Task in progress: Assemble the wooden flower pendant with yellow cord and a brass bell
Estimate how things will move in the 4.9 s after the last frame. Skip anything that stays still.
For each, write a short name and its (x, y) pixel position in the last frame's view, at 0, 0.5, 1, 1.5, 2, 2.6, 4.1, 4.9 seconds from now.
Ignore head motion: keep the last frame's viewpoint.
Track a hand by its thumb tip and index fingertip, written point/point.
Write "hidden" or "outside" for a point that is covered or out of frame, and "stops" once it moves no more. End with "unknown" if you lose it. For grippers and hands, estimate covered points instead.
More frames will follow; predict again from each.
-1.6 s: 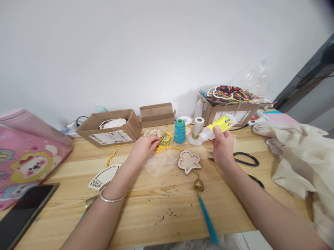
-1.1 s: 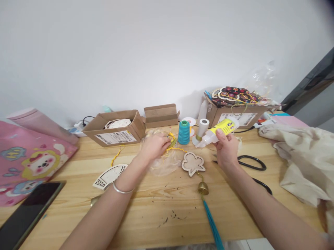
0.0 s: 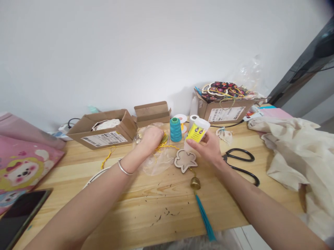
glue bottle with yellow label: (196, 133) (189, 139) (187, 142) (191, 138) (194, 135) (192, 136) (206, 126) (207, 125)
bundle of yellow cords in clear plastic bag: (163, 141) (163, 141) (164, 141) (163, 140) (164, 139) (156, 140) stops
left hand: (158, 136)/(158, 139) (157, 136)/(157, 140) (156, 135)/(157, 139) (157, 135)/(156, 139) (162, 139)/(162, 140) (177, 170)/(182, 165) (180, 154)/(181, 155) (181, 163)/(183, 156)
right hand: (187, 139)/(192, 131) (181, 147)/(187, 139) (180, 151)/(184, 140) (183, 146)/(186, 138) (184, 143)/(188, 134) (182, 145)/(187, 135) (199, 130)/(203, 127) (201, 129)/(204, 126)

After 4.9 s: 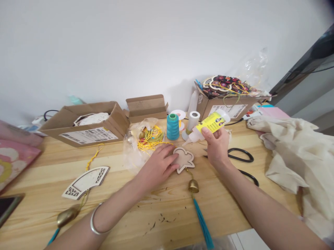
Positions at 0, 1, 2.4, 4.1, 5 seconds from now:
glue bottle with yellow label: (209, 124) (210, 124) (211, 125) (218, 122) (211, 125)
left hand: (179, 165)/(181, 156) (176, 165)/(179, 155) (177, 167)/(180, 155) (152, 136)/(154, 138) (137, 148)/(139, 153)
right hand: (203, 128)/(206, 124) (204, 127)/(206, 124) (205, 127)/(207, 124) (214, 121)/(213, 121) (210, 122)/(208, 123)

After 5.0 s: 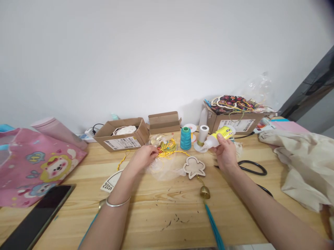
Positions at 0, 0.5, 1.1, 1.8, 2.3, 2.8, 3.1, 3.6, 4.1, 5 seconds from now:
glue bottle with yellow label: (219, 136) (219, 136) (204, 144) (202, 145) (197, 146) (203, 143) (201, 144) (214, 138) stops
left hand: (157, 154)/(158, 158) (160, 153)/(160, 156) (159, 150)/(158, 153) (184, 163)/(184, 165) (182, 171)/(187, 172) (185, 175)/(192, 170) (185, 175)/(192, 170) (188, 158)/(188, 161) (189, 158)/(191, 160) (184, 161)/(191, 161)
right hand: (218, 134)/(216, 134) (218, 134)/(216, 135) (195, 152)/(200, 143) (191, 152)/(198, 145) (189, 155)/(193, 147) (193, 149)/(198, 143) (190, 151)/(196, 145) (206, 140)/(212, 138) stops

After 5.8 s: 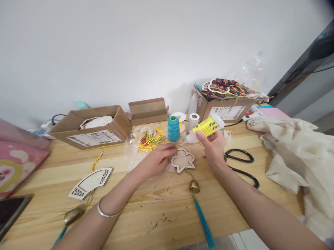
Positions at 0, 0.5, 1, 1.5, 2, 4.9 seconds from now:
right hand: (197, 131)/(203, 128) (197, 130)/(203, 128) (197, 130)/(204, 127) (198, 130)/(203, 127) (198, 129)/(203, 127) (206, 129)/(203, 127)

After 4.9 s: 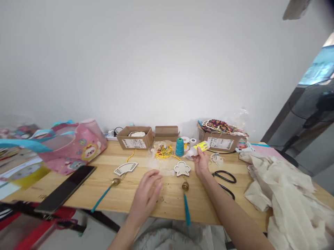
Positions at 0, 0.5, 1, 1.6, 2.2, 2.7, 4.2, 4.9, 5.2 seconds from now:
glue bottle with yellow label: (199, 148) (197, 150) (201, 151) (197, 150) (193, 151) stops
right hand: (198, 148)/(198, 148) (197, 149)/(195, 149) (200, 149)/(199, 149) (195, 150)/(195, 150) (193, 151)/(192, 150) stops

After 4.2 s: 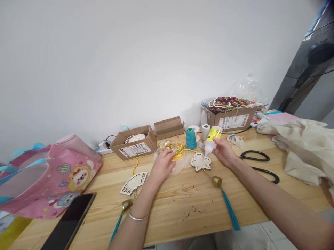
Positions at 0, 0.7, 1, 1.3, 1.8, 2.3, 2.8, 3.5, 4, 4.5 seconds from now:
left hand: (174, 161)/(176, 154) (180, 159)/(183, 155) (173, 157)/(177, 152) (169, 157)/(174, 156) (164, 154)/(172, 149) (160, 155)/(161, 144) (167, 150)/(167, 146) (170, 156)/(172, 153) (170, 154)/(173, 155) (170, 156)/(171, 157)

